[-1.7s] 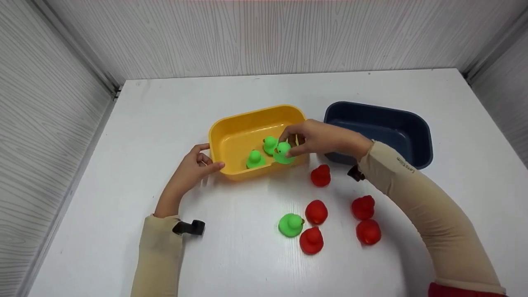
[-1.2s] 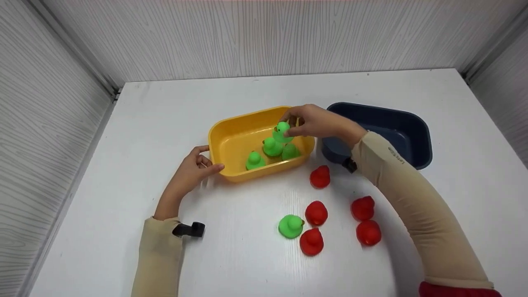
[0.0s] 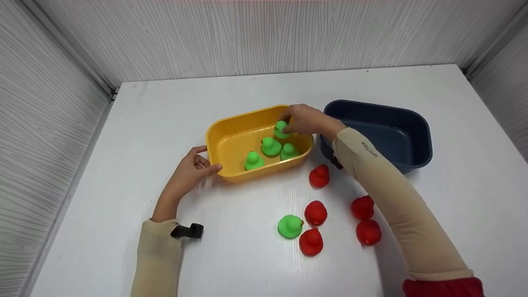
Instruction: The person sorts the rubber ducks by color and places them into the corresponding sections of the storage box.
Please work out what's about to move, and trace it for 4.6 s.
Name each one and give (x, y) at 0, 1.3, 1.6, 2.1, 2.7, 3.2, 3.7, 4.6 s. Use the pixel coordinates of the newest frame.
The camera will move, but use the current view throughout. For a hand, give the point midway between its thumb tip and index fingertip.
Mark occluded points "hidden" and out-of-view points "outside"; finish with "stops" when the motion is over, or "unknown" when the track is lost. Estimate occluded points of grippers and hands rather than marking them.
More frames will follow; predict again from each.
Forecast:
right hand: (277, 126) (277, 124) (276, 121) (269, 103) (270, 165) (280, 198) (286, 219) (288, 222)

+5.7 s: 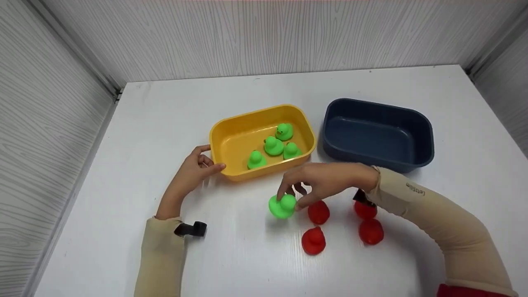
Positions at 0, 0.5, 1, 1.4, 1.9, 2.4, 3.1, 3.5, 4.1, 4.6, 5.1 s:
green rubber duck: (282, 206) (270, 173) (256, 145) (241, 141) (234, 133) (235, 145) (234, 156) stops
right hand: (284, 201) (272, 169) (257, 142) (242, 138) (234, 129) (233, 140) (231, 151) (231, 153) (231, 153) (232, 138) (246, 126)

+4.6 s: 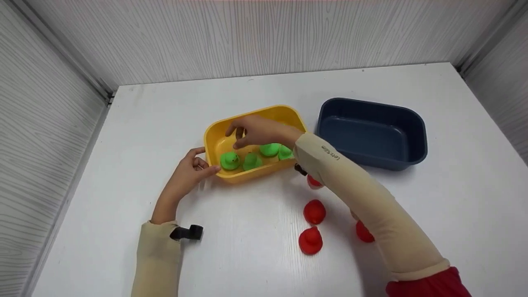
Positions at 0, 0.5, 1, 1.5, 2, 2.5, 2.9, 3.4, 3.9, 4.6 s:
left hand: (211, 153) (211, 154) (211, 154) (207, 153) (212, 149) (233, 161) (266, 180) (297, 211) (311, 229) (312, 235)
right hand: (227, 140) (240, 127) (277, 123) (335, 113) (393, 114) (420, 130) (420, 136) (418, 143) stops

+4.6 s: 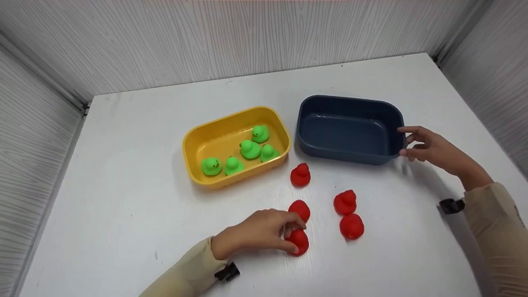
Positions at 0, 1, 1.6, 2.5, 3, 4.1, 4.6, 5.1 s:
red rubber duck: (297, 242) (301, 234) (303, 197) (315, 137) (335, 117) (339, 123) (342, 133) (340, 138)
left hand: (297, 236) (299, 226) (301, 192) (314, 128) (334, 108) (337, 115) (344, 125) (343, 130)

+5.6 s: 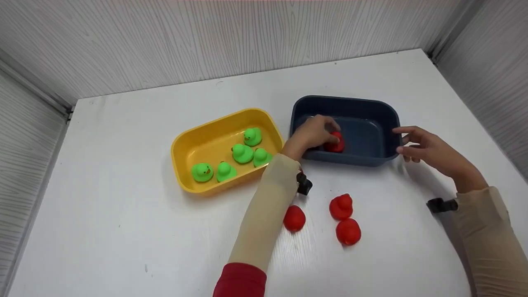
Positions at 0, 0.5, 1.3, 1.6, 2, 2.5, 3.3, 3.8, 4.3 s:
left hand: (336, 132) (336, 130) (343, 121) (337, 126) (317, 142) (300, 161) (296, 174) stops

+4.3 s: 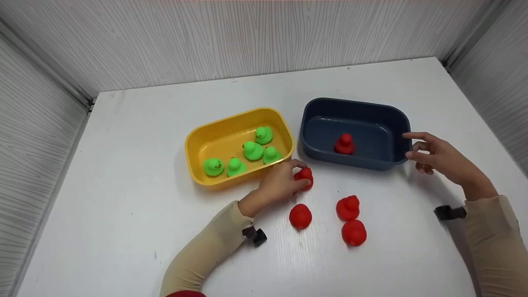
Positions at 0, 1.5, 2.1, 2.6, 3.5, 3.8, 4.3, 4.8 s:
red rubber duck: (304, 179) (314, 132) (320, 121) (325, 122) (327, 129) (322, 126) (316, 127) (316, 132)
left hand: (305, 171) (315, 123) (318, 113) (323, 113) (327, 120) (321, 116) (315, 118) (315, 123)

